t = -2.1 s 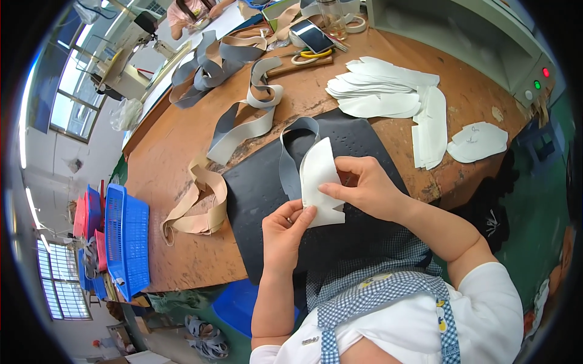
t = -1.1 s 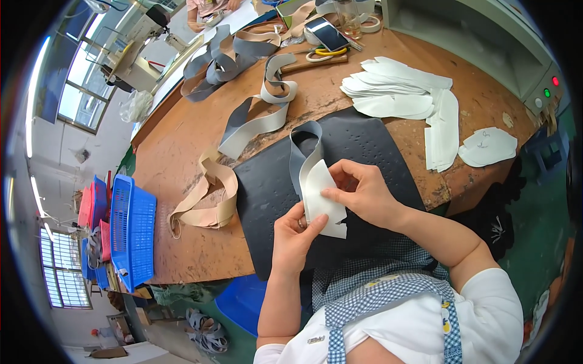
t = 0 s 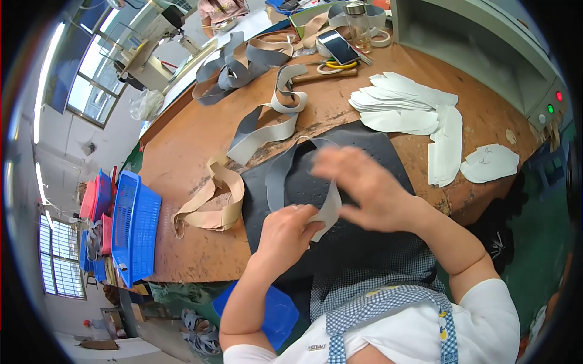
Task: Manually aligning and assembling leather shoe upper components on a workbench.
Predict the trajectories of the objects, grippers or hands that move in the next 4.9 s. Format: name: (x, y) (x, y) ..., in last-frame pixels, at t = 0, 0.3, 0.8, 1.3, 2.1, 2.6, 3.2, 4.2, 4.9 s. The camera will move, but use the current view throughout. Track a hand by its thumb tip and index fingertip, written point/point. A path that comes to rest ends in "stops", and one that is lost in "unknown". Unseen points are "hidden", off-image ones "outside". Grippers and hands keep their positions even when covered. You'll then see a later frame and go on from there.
grey leather shoe upper loop with white lining: (305, 182) (320, 155) (353, 177) (343, 186) (341, 178) (343, 181) (346, 182) (340, 183) (326, 191)
left hand: (316, 225)/(316, 211) (326, 193)/(309, 194) (368, 237)/(352, 216) (355, 235)/(355, 238) (346, 191)/(335, 180) (341, 186)/(338, 181) (346, 188)/(342, 183) (337, 188)/(331, 175) (301, 176)/(313, 174)
right hand: (339, 194)/(319, 164) (341, 177)/(337, 160) (356, 162)/(341, 166) (331, 166)/(328, 175) (348, 219)/(343, 203) (347, 214)/(344, 213) (350, 218)/(344, 204) (345, 210)/(346, 209) (339, 205)/(344, 205)

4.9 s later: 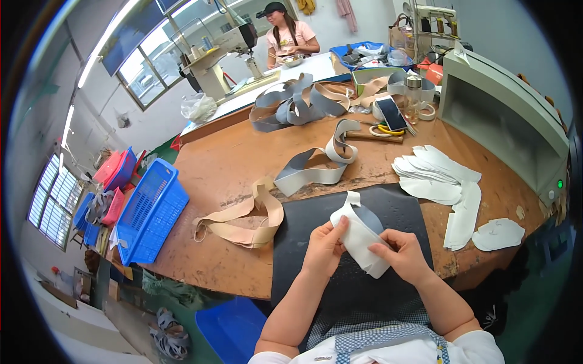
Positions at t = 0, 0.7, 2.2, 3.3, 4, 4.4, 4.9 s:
grey leather shoe upper loop with white lining: (361, 235) (359, 220) (349, 210) (339, 221) (356, 271) (352, 221) (318, 214)
left hand: (343, 218)/(351, 219) (347, 224)/(356, 220) (341, 230)/(343, 223) (334, 231)/(343, 220) (344, 255)/(355, 245) (306, 233)/(302, 208) (274, 232)/(258, 211)
right hand: (370, 248)/(373, 250) (376, 222)/(378, 232) (359, 214)/(356, 227) (350, 232)/(357, 241) (426, 274)/(404, 270) (410, 212)/(407, 211) (400, 191)/(386, 184)

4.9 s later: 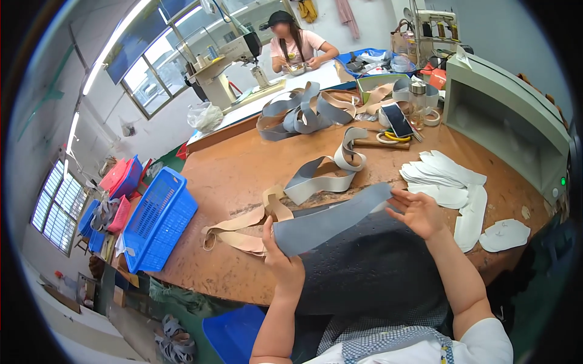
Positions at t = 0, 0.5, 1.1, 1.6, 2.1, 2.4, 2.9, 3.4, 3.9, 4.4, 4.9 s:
grey leather shoe upper loop with white lining: (330, 222) (345, 243) (359, 284) (362, 286) (334, 203) (347, 225) stops
white notched reinforcement piece: hidden hidden hidden hidden hidden hidden hidden (428, 215) (438, 211) (494, 203) (501, 131)
white notched reinforcement piece: hidden hidden hidden hidden hidden hidden hidden (427, 213) (439, 213) (458, 234) (454, 234)
left hand: (286, 240)/(270, 220) (306, 237)/(311, 220) (351, 235)/(357, 213) (341, 238)/(346, 217) (315, 231)/(310, 200) (316, 271)/(295, 222) (433, 261)/(441, 242) (440, 233)/(435, 230) (419, 226)/(422, 229) (379, 261)/(382, 256) (411, 233)/(406, 244)
right hand: (409, 197)/(395, 190) (365, 221)/(364, 194) (379, 229)/(368, 212) (369, 230)/(362, 216) (351, 245)/(338, 231) (468, 219)/(477, 207) (457, 199)/(466, 194) (438, 237)/(444, 225) (429, 233)/(432, 221) (513, 194)/(509, 196) (513, 133)/(512, 132)

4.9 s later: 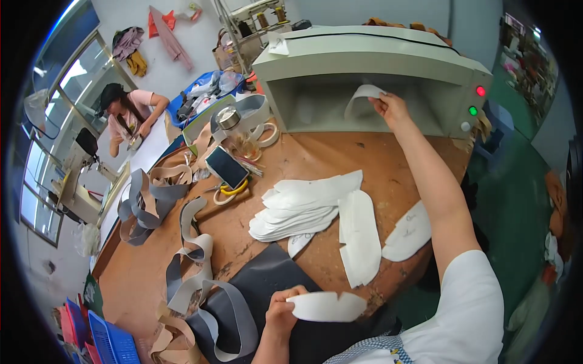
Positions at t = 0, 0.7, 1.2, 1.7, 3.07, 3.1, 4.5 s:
white notched reinforcement piece: (327, 307) (310, 297) (320, 184) (331, 101) (327, 124) stops
small stack of white notched pieces: (359, 238) (359, 238) (359, 238) (359, 238) (327, 247) (325, 249) (281, 285)
left hand: (289, 302)/(293, 309) (283, 297)/(286, 304) (275, 280)/(298, 274) (303, 290)/(309, 281) (317, 288)/(317, 271) (322, 291)/(319, 272) (295, 297)/(268, 291)
right hand: (380, 91)/(378, 92) (342, 133)/(343, 128) (333, 206)/(325, 185) (324, 99)/(330, 89) (330, 216)/(329, 208) (326, 214)/(325, 205) (303, 298)/(294, 286)

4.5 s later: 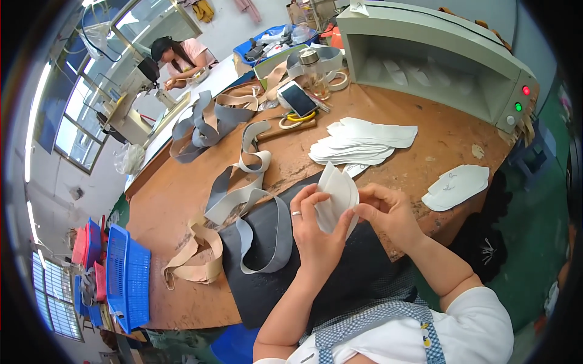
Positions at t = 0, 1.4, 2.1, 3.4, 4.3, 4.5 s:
small stack of white notched pieces: (335, 198) (327, 189) (337, 199) (324, 217) (354, 223) (376, 223)
single white reinforcement piece: hidden hidden hidden (385, 175) (488, 104) (483, 128)
left hand: (346, 210)/(326, 197) (328, 203)/(319, 189) (308, 205)/(311, 199) (300, 248)/(302, 239) (318, 229)/(320, 216) (335, 220)/(339, 207)
right hand: (357, 208)/(350, 197) (339, 205)/(336, 203) (333, 216)/(330, 212) (407, 156)/(395, 157) (471, 108)/(471, 107) (461, 127)/(465, 130)

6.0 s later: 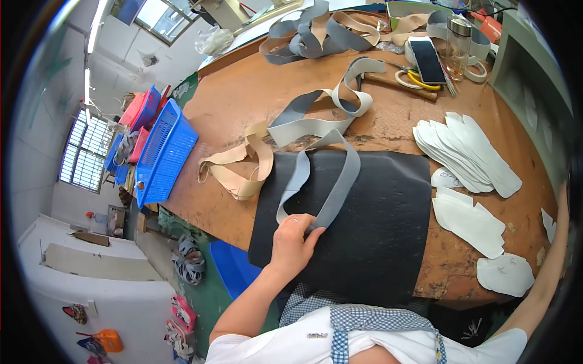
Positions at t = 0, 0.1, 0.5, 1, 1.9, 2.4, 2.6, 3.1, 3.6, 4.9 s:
grey leather shoe upper loop with white lining: (323, 182) (322, 180) (299, 205) (299, 205) (299, 205) (299, 205) (299, 205) (299, 205) (299, 205) (312, 224)
beige leather shoe upper: (244, 167) (244, 167) (244, 167) (227, 143) (211, 160) (231, 192) (230, 194) (249, 217) (297, 331) (296, 219)
left hand: (318, 230)/(313, 218) (328, 232)/(321, 224) (325, 233)/(321, 209) (220, 146)/(221, 142) (184, 113)/(196, 112) (218, 153)/(236, 158) (234, 194)/(242, 190) (254, 219)/(242, 191) (288, 231)/(287, 209) (292, 247)/(295, 227)

